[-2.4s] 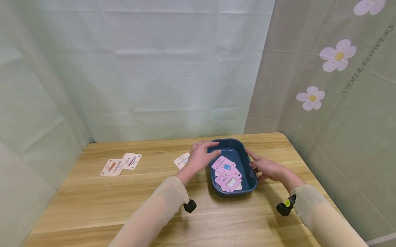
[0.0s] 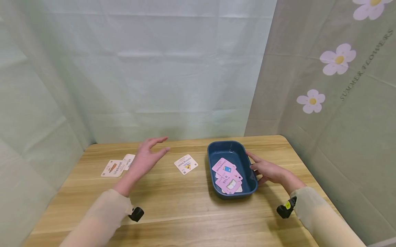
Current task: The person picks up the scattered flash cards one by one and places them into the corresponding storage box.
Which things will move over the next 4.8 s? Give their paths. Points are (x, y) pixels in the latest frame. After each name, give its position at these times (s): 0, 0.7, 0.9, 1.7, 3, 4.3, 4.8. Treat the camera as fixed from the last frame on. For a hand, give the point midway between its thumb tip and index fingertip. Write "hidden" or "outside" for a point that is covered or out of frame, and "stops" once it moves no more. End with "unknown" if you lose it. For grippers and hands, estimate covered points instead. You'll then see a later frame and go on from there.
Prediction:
left hand: (161, 143) (136, 146) (130, 146) (105, 155) (104, 171) stops

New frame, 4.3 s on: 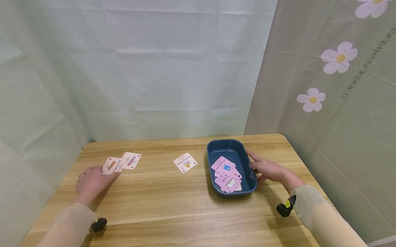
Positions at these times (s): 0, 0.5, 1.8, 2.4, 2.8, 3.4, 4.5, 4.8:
pale pink lifeboat flash card: (113, 165) (112, 164) (110, 165) (111, 164) (114, 160) (121, 157) (134, 156) (139, 154)
left hand: (102, 171) (100, 169) (89, 167) (87, 165) (91, 161) (100, 158) (115, 155) (119, 155)

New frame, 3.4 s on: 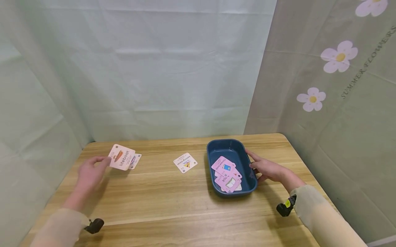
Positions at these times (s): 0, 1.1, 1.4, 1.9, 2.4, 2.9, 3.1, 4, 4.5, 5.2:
pale pink lifeboat flash card: (121, 157) (134, 156) (139, 155) (146, 153) (153, 152) (159, 152) (161, 151) (175, 149) (182, 149) (191, 150)
left hand: (100, 158) (115, 155) (119, 155) (126, 154) (133, 153) (140, 152) (142, 151) (157, 150) (164, 150) (173, 149)

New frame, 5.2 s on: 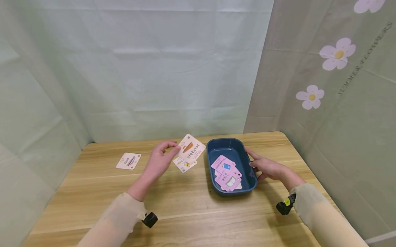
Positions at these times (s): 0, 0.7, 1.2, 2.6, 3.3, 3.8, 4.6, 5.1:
pale pink lifeboat flash card: (191, 149) (199, 149) (206, 150) (218, 157) (223, 161) (226, 166) (227, 172) (228, 175)
left hand: (172, 148) (181, 148) (188, 148) (203, 154) (208, 158) (211, 161) (214, 167) (215, 169)

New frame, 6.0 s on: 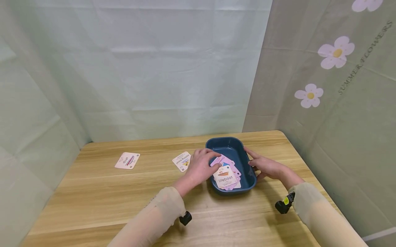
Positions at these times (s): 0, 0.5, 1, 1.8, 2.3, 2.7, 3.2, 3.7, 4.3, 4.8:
left hand: (214, 160) (206, 155) (194, 153) (171, 151) (158, 151) (149, 151) (135, 154) (121, 156) (115, 161) (115, 165)

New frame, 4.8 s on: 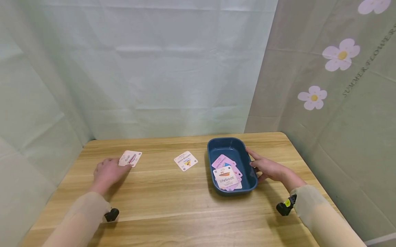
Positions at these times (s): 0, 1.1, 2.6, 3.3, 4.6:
pale pink ship flash card: (131, 158) (131, 158) (127, 157) (126, 155) (148, 148)
left hand: (117, 163) (118, 164) (107, 162) (106, 158) (128, 150)

